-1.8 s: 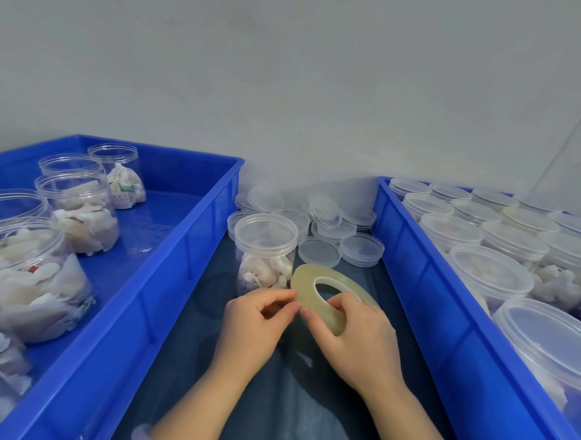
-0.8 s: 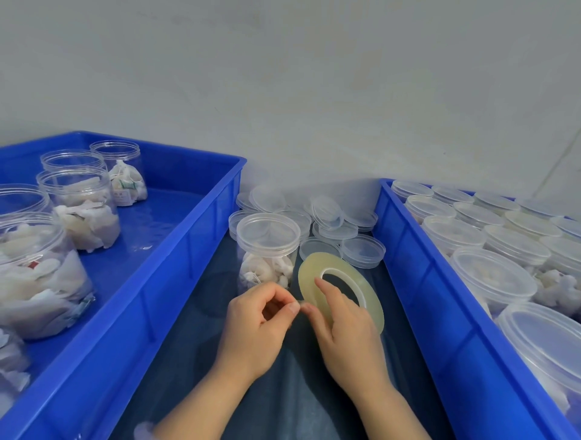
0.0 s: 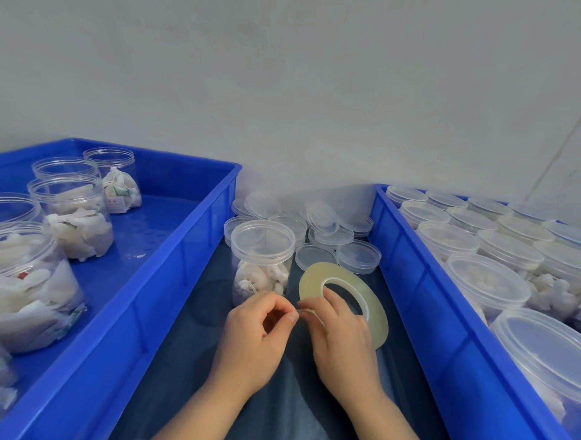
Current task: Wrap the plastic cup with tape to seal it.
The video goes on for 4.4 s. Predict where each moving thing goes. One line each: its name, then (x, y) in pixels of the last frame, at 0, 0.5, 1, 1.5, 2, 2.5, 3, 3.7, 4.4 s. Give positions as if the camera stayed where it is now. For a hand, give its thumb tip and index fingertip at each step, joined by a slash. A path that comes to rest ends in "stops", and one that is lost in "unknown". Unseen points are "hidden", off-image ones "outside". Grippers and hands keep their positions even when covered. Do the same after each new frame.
roll of clear yellowish tape: (344, 304) (332, 260) (323, 269) (314, 264) (314, 266) (313, 264) (315, 262) (345, 302) (342, 304)
clear plastic cup of white sachets: (262, 263) (262, 263) (265, 268) (266, 270) (267, 271) (267, 270) (266, 272) (273, 305) (273, 305)
left hand: (291, 314)/(295, 321) (280, 266)/(261, 225) (281, 269)/(268, 233) (299, 272)/(265, 238) (294, 268)/(264, 240) (294, 264)/(262, 237) (288, 276)/(263, 240) (272, 269)/(259, 245) (267, 265)/(258, 247)
right hand: (303, 311)/(296, 301) (327, 273)/(316, 271) (298, 266)/(300, 272) (292, 265)/(289, 269) (286, 264)/(288, 272) (279, 264)/(291, 273) (282, 262)/(312, 245) (289, 270)/(298, 237) (294, 258)/(298, 230)

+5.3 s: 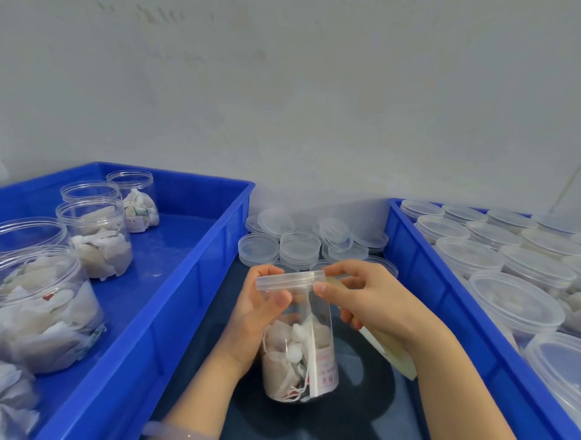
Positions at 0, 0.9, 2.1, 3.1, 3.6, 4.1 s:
roll of clear yellowish tape: (376, 336) (383, 339) (377, 333) (374, 336) (389, 336) (400, 345)
clear plastic cup of white sachets: (297, 337) (294, 333) (293, 324) (294, 325) (293, 330) (296, 351)
left hand: (302, 300)/(289, 280) (300, 294)/(286, 266) (319, 285)/(290, 258) (323, 290)/(285, 259) (313, 301)/(287, 254) (318, 319)/(305, 275)
right hand: (311, 282)/(316, 269) (321, 282)/(321, 282) (320, 298)/(319, 265) (307, 291)/(308, 270) (326, 293)/(320, 266) (322, 321)/(315, 299)

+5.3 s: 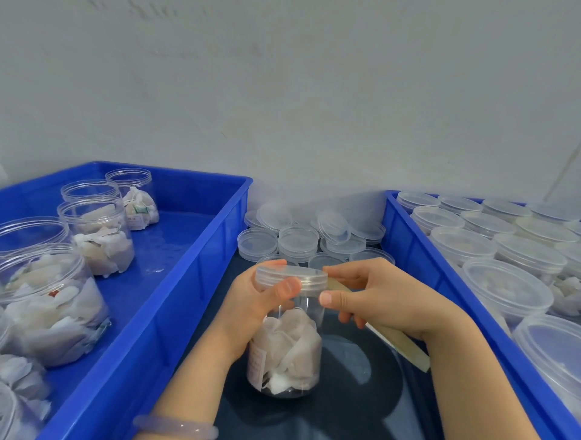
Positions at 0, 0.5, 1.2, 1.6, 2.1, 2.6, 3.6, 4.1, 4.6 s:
roll of clear yellowish tape: (383, 330) (374, 330) (382, 333) (375, 333) (371, 328) (366, 327) (366, 325) (365, 326) (361, 321)
clear plastic cup of white sachets: (287, 331) (288, 338) (288, 334) (284, 327) (281, 330) (278, 327) (285, 321) (285, 318) (279, 321)
left hand: (300, 287)/(290, 261) (299, 297)/(297, 266) (304, 296)/(292, 261) (300, 292)/(280, 248) (296, 297)/(286, 261) (294, 288)/(283, 256) (301, 304)/(284, 259) (333, 315)/(299, 269) (312, 310)/(327, 275)
right hand: (311, 297)/(309, 267) (310, 300)/(309, 274) (309, 289)/(311, 273) (311, 318)/(307, 274) (307, 293)/(306, 272) (303, 298)/(302, 271) (309, 313)/(310, 271) (311, 311)/(314, 280) (301, 311)/(310, 277)

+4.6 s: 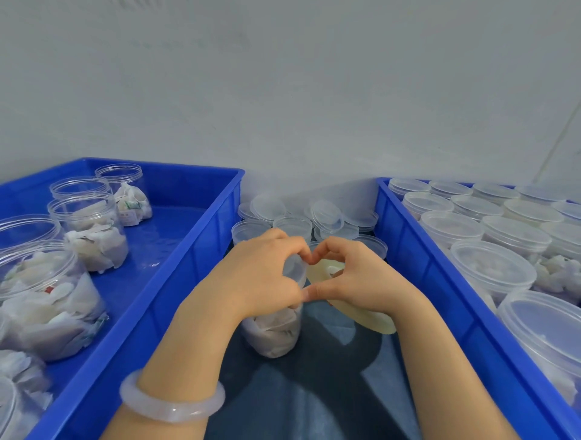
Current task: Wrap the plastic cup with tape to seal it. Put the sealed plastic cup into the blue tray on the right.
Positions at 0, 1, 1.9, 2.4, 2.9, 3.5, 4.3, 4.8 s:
roll of clear yellowish tape: (352, 304) (321, 273) (362, 306) stops
clear plastic cup of white sachets: (274, 308) (278, 313) (277, 295) (276, 291) (277, 293) (271, 314) (273, 311) (276, 309)
left hand: (305, 295)/(319, 262) (314, 274)/(311, 267) (317, 247)/(300, 210) (237, 254)/(266, 252) (239, 254)/(273, 253) (259, 235)/(284, 238) (254, 249)/(275, 245) (248, 248)/(278, 253)
right hand: (294, 297)/(302, 264) (320, 291)/(314, 299) (304, 304)/(297, 299) (294, 293)/(299, 255) (292, 273)/(289, 249) (301, 243)/(267, 246) (288, 242)/(259, 249) (288, 237)/(266, 258)

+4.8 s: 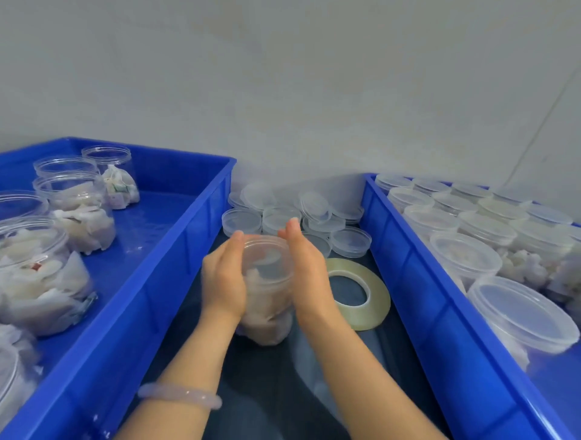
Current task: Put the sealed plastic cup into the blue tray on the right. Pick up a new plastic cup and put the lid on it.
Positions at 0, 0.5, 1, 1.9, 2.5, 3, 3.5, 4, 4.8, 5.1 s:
clear plastic cup of white sachets: (266, 291) (275, 296) (559, 185) (517, 263) hidden hidden hidden hidden hidden hidden
clear plastic cup of white sachets: (77, 213) (77, 213) hidden hidden hidden (77, 206) (209, 140) (272, 278) (274, 281) (276, 290)
translucent round plastic lid: hidden hidden (262, 249) (262, 249) (262, 249) (262, 249) (262, 249) (264, 252) (275, 245) (292, 247)
left hand: (243, 231)/(271, 237) (247, 234)/(276, 248) (538, 118)/(543, 119) (530, 245)/(507, 252) (206, 177)/(217, 170) (93, 211)/(92, 207) (249, 48)/(233, 77) (259, 269)/(256, 264) (256, 199)/(252, 211) (321, 256)/(315, 222)
right hand: (281, 222)/(260, 241) (301, 238)/(286, 250) outside (542, 258)/(521, 244) (220, 169)/(197, 150) (107, 227)/(105, 208) (190, 132)/(252, 111) (241, 308)/(278, 257) (246, 304)/(281, 255) (247, 296)/(279, 260)

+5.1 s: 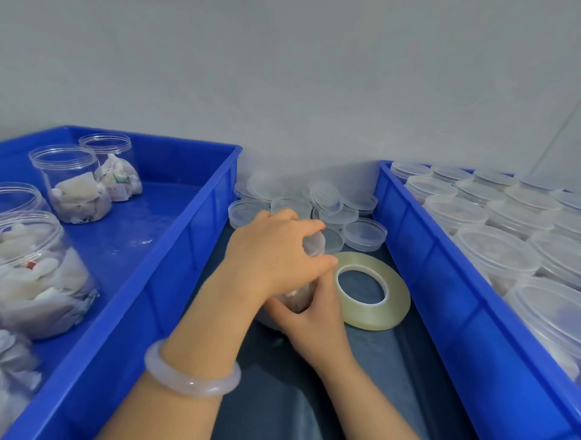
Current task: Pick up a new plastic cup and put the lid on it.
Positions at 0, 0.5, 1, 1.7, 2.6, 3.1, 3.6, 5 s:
clear plastic cup of white sachets: (289, 290) (291, 285) (293, 280) (287, 281) (289, 283) (293, 287) (293, 287) (299, 285)
translucent round plastic lid: (304, 241) (306, 245) (296, 244) (322, 190) (286, 236) (290, 240) (295, 243) (300, 245)
left hand: (337, 252)/(329, 214) (334, 249)/(319, 208) (336, 258)/(328, 204) (307, 303)/(283, 243) (312, 290)/(287, 249) (317, 297)/(298, 247) (318, 303)/(293, 247) (321, 306)/(293, 248)
right hand: (257, 296)/(291, 256) (257, 300)/(281, 267) (248, 306)/(293, 260) (299, 189)/(305, 162) (252, 251)/(254, 212) (256, 262)/(250, 216) (280, 270)/(263, 219) (311, 196)/(319, 214)

